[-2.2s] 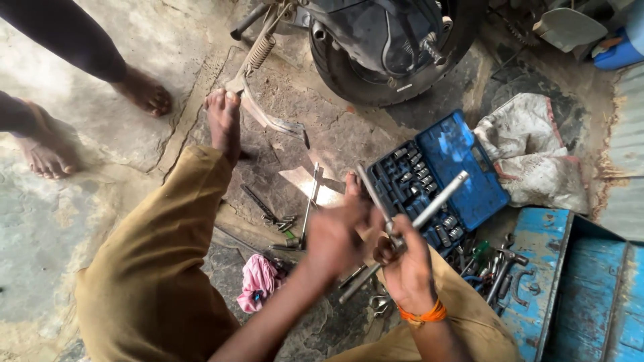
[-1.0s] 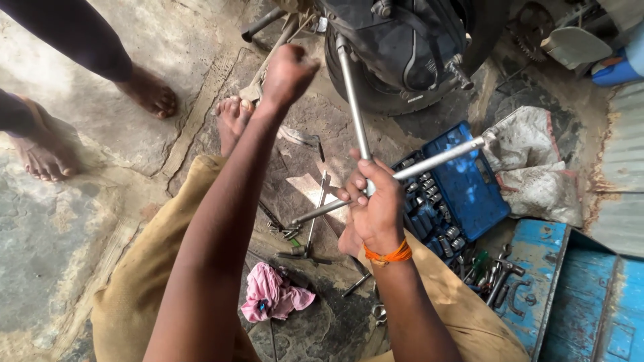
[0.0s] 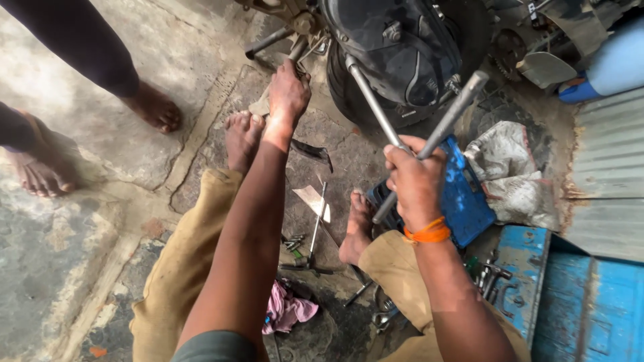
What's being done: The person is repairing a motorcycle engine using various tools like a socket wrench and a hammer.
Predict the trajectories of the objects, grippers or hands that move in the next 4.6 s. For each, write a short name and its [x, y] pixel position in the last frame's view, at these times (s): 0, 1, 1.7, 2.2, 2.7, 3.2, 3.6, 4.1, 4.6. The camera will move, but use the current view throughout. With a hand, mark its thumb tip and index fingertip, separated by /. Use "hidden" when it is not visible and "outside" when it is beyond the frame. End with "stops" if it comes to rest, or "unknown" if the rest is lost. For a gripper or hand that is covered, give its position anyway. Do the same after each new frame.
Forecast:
T-handle socket wrench: [401, 143] [375, 130] [355, 148] [343, 176] [339, 179] [336, 172] [337, 170] [339, 180] [348, 178]
scooter engine with rear wheel: [387, 50] [388, 39] [376, 46] [372, 45] [371, 57] stops
left hand: [307, 76]/[292, 67] [307, 88]/[289, 75] [279, 92]/[278, 79] [270, 84]/[269, 94] [299, 113]/[280, 105] [330, 150]/[341, 162] [329, 149]/[339, 163] [335, 149]/[345, 162] [351, 215]/[361, 185]
right hand: [388, 147]/[387, 143] [373, 153]/[378, 153] [354, 178]/[359, 165] [337, 198]/[351, 179] [329, 201]/[340, 183] [325, 199]/[354, 183] [352, 207]/[355, 185] [336, 215]/[340, 207] [338, 202]/[337, 205]

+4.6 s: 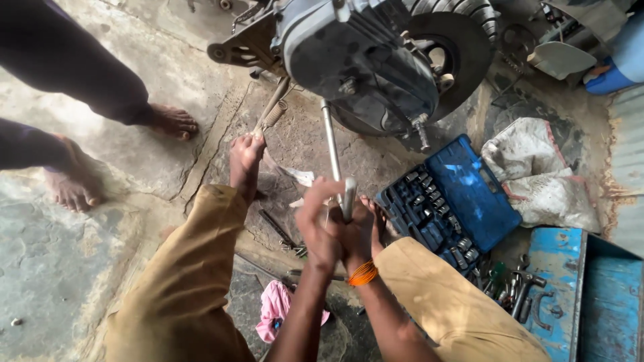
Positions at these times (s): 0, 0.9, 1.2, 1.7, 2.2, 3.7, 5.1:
T-handle socket wrench: [338, 181] [337, 185] [338, 194] [339, 202] [336, 200] [317, 200] [332, 203]
claw hammer: [524, 292] [524, 292] [524, 292] [524, 292] [524, 292] [498, 298] [363, 293]
left hand: [331, 215]/[344, 186] [316, 208]/[337, 177] [317, 202]/[333, 171] [309, 202]/[340, 185] [301, 203]/[338, 190] [284, 209]/[313, 193] [323, 220]/[341, 189]
right hand: [336, 206]/[336, 210] [339, 203]/[348, 192] [356, 257]/[367, 222] outside outside [476, 315]/[484, 328] [373, 287]/[401, 279]

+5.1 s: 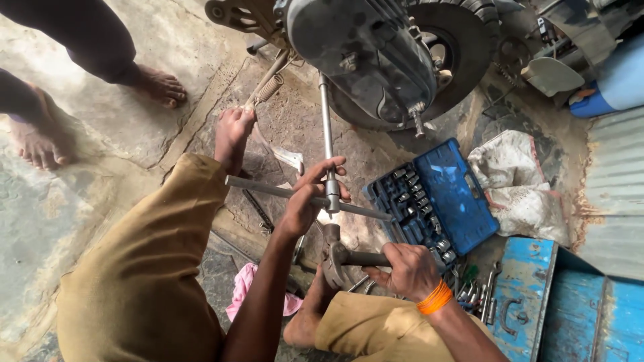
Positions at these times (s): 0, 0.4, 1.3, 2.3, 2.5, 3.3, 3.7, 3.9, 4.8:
T-handle socket wrench: [330, 173] [330, 175] [328, 178] [326, 183] [324, 182] [316, 181] [313, 182] [311, 180] [322, 182]
claw hammer: [357, 258] [355, 248] [355, 289] [343, 260] [327, 257] [327, 244] stops
left hand: [319, 189]/[341, 160] [323, 189]/[341, 158] [322, 190]/[337, 160] [319, 197]/[333, 164] [316, 196]/[332, 162] [292, 183]/[301, 152] [286, 188]/[302, 184] [299, 203]/[306, 222] [321, 207]/[318, 204]
right hand: [362, 267]/[392, 262] [361, 256]/[388, 250] [369, 294]/[376, 264] [340, 271]/[359, 257] [327, 268]/[341, 255] [377, 187]/[356, 205] [374, 178]/[363, 202] [369, 180]/[361, 201] [359, 159]/[358, 184]

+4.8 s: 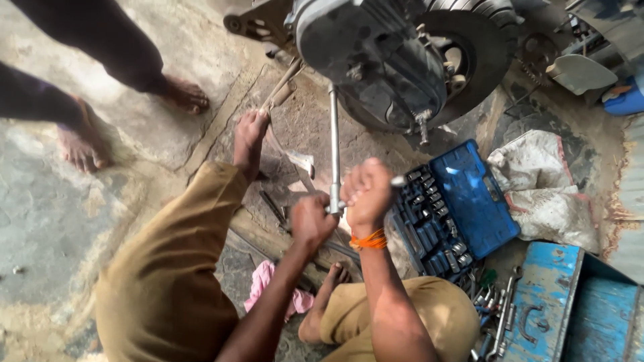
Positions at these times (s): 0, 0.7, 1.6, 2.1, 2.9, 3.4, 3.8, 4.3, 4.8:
T-handle socket wrench: [335, 183] [321, 181] [307, 171] [290, 182] [284, 181] [294, 180] [294, 186] [285, 179] [291, 195]
left hand: [335, 207]/[332, 204] [344, 195]/[356, 201] [322, 215]/[303, 164] [291, 219]/[283, 168] [278, 213]/[274, 195] [301, 215]/[281, 197] [296, 200]/[293, 213] [281, 189]/[291, 187] [235, 191]/[254, 199]
right hand: [371, 161]/[370, 186] [360, 176]/[364, 178] [380, 200]/[370, 214] [355, 206]/[348, 219] [345, 206]/[341, 210] [363, 205]/[358, 218] [240, 199]/[238, 208] [301, 217]/[303, 200] [292, 228]/[297, 227]

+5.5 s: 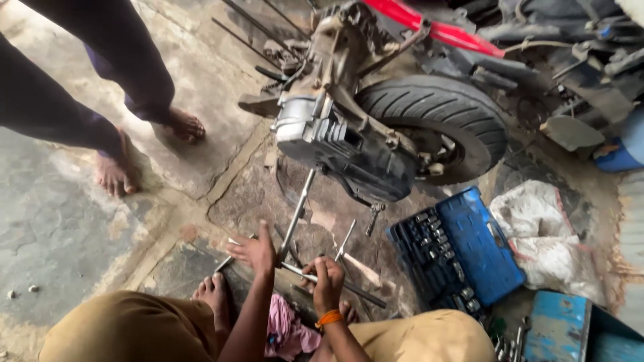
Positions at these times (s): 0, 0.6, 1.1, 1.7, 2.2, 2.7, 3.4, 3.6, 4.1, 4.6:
left hand: [264, 220]/[237, 233] [271, 247]/[286, 240] [262, 231]/[281, 240] [214, 223]/[211, 222] [262, 264]/[255, 260] [276, 260]/[267, 258] [298, 253]/[314, 254] [299, 254]/[306, 255] [303, 257]/[282, 258] [296, 237]/[300, 243]
right hand: [320, 255]/[310, 265] [221, 240]/[236, 257] [295, 269]/[297, 256] [280, 265]/[285, 266] [283, 263]/[287, 269] [278, 283]/[288, 285] [291, 254]/[294, 242] [319, 280]/[316, 260] [311, 276]/[316, 277] [279, 265]/[286, 254]

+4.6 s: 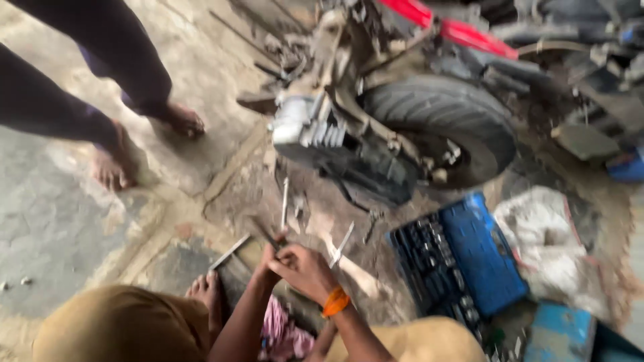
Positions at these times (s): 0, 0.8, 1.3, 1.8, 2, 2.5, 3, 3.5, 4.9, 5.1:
T-handle socket wrench: [281, 229] [309, 248] [298, 250] [329, 240] [322, 239] [306, 250] [308, 249] [310, 244] [298, 246] [297, 249]
left hand: [292, 235]/[296, 241] [308, 196]/[296, 202] [309, 181]/[305, 200] [308, 252]/[297, 256] [312, 249]/[303, 249] [308, 151]/[314, 153] [316, 150]/[321, 152] [319, 153]/[325, 157] [317, 168]/[325, 173] [318, 175]/[313, 178]
right hand: [269, 267]/[278, 255] [315, 243]/[306, 247] [300, 247]/[283, 248] [341, 243]/[326, 238] [334, 246]/[317, 247] [304, 260]/[301, 257] [301, 263]/[298, 256] [308, 255]/[301, 250] [285, 252]/[283, 254] [286, 254]/[285, 254]

